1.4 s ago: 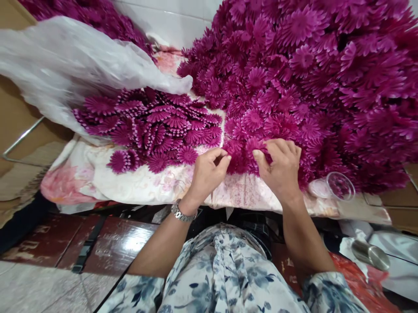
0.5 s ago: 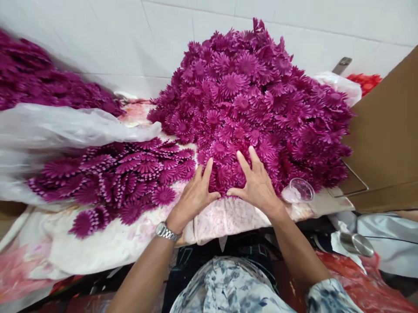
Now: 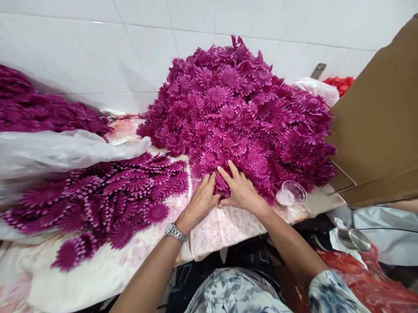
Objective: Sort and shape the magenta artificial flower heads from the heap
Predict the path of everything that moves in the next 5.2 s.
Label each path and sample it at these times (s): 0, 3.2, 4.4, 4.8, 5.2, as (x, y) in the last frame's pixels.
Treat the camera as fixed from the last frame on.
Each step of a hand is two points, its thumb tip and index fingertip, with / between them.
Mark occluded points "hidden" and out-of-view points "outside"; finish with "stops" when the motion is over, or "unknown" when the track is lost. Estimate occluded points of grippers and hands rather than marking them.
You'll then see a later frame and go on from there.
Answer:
loose magenta flower head: hidden (235, 212) (206, 189) (208, 186) (209, 178)
left hand: (218, 192)/(219, 172) (220, 208)/(230, 204) (189, 205)/(196, 195) stops
right hand: (221, 202)/(219, 167) (279, 62)/(262, 64) (215, 199)/(207, 194) (212, 191)/(209, 183) (218, 173)/(210, 178)

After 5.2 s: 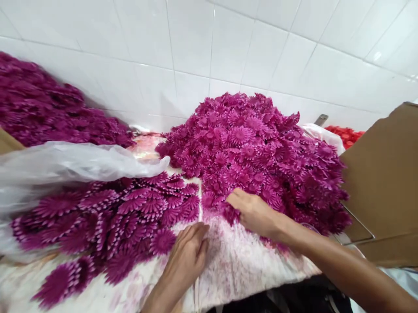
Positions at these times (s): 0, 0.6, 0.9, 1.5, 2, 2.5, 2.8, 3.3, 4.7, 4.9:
stack of magenta flower heads: (54, 286) (54, 286) (54, 286) (54, 286) (120, 261) (171, 241) (199, 258) (209, 259) (207, 263) (215, 254)
loose magenta flower head: (231, 211) (265, 91) hidden hidden hidden hidden hidden hidden hidden hidden
left hand: (203, 238)/(210, 228) (206, 237)/(211, 227) (207, 240)/(211, 230) (181, 260)/(187, 248) (94, 249)/(99, 255) (150, 266)/(146, 271) (202, 262)/(199, 261) (217, 256)/(211, 263) (214, 258)/(209, 264) (217, 250)/(212, 252)
right hand: (238, 206)/(229, 211) (253, 109)/(259, 90) (262, 107)/(270, 101) unknown

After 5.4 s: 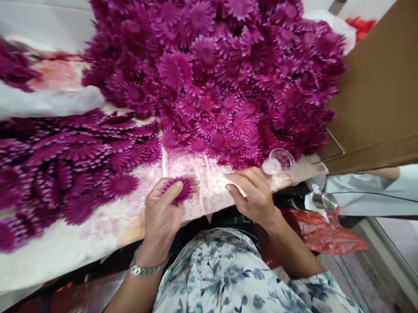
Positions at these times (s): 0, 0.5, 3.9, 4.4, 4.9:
stack of magenta flower heads: (178, 190) (202, 185) hidden hidden hidden
left hand: (186, 181)/(181, 182) (208, 178)/(202, 179) (151, 165)/(156, 140) (145, 162)/(161, 135) (161, 162)/(178, 149)
right hand: (230, 185)/(226, 178) (269, 169)/(271, 170) (145, 176)/(133, 135) (147, 170)/(139, 132) (166, 143)/(157, 113)

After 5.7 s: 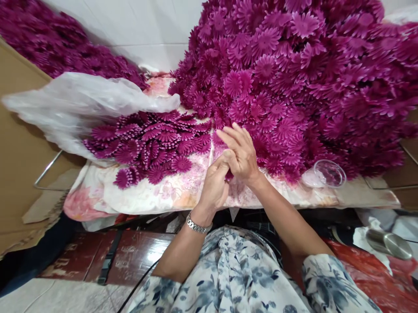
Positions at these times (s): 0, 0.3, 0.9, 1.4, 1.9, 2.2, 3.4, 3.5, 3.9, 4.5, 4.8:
stack of magenta flower heads: hidden (220, 167) hidden hidden hidden (212, 173) (224, 176) (224, 176) (221, 175) (227, 179) (226, 180)
left hand: (232, 157)/(234, 161) (214, 152)/(221, 163) (205, 149)/(216, 135) (216, 151)/(214, 133) (214, 154)/(222, 142) (209, 157)/(218, 145) (229, 180)/(229, 160) (230, 180)/(229, 161) (221, 176)/(224, 162) (225, 179)/(229, 168) (224, 179)/(227, 169)
right hand: (223, 149)/(215, 132) (225, 145)/(210, 136) (210, 159)/(204, 132) (219, 154)/(211, 131) (220, 146)/(210, 130) (230, 147)/(221, 140) (232, 176)/(232, 178) (232, 175)/(230, 178) (310, 165)/(332, 146) (321, 175)/(338, 174) (322, 176)/(336, 175)

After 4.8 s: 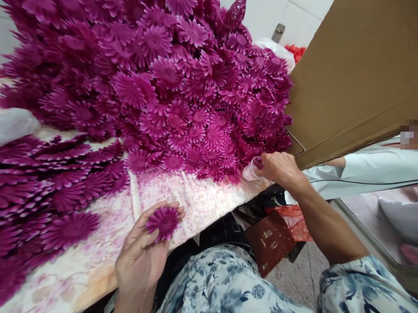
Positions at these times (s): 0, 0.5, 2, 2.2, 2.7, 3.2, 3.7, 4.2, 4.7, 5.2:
stack of magenta flower heads: (163, 223) (159, 222) (150, 230) (146, 230) (142, 229) (112, 237) (124, 237) (131, 235) (131, 237) (135, 231)
single magenta flower head: hidden hidden hidden hidden hidden (178, 200) (167, 200) (174, 199) stops
left hand: (158, 225)/(162, 206) (157, 226)/(160, 204) (147, 230)/(143, 212) (145, 229)/(140, 215) (144, 228)/(142, 215) (112, 234)/(103, 225) (124, 234)/(119, 219) (130, 232)/(126, 219) (127, 235)/(125, 222) (134, 228)/(127, 219)
right hand: (256, 170)/(264, 165) (263, 156)/(271, 159) (165, 221)/(160, 222) (161, 221)/(160, 224) (157, 227)/(160, 226) (175, 202)/(177, 201) (162, 207)/(166, 210) (169, 206)/(176, 207) (173, 211)/(171, 218) (172, 216)/(172, 219)

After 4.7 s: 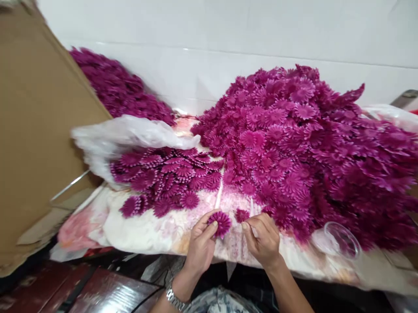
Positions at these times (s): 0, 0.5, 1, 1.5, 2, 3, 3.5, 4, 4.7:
stack of magenta flower heads: (219, 223) (222, 221) (232, 228) (229, 233) (219, 225) (209, 219) (219, 223) (212, 218) (211, 220)
left hand: (220, 220)/(219, 211) (224, 218)/(220, 210) (237, 230)/(236, 215) (232, 238)/(234, 220) (219, 223)/(220, 212) (208, 218)/(208, 209) (219, 224)/(221, 213) (211, 217)/(211, 207) (210, 217)/(212, 210)
right hand: (247, 224)/(245, 228) (244, 227)/(243, 230) (236, 233)/(240, 230) (234, 233)/(235, 237) (249, 212)/(249, 203) (244, 210)/(242, 204) (222, 223)/(221, 227) (237, 215)/(236, 206) (250, 204)/(252, 195)

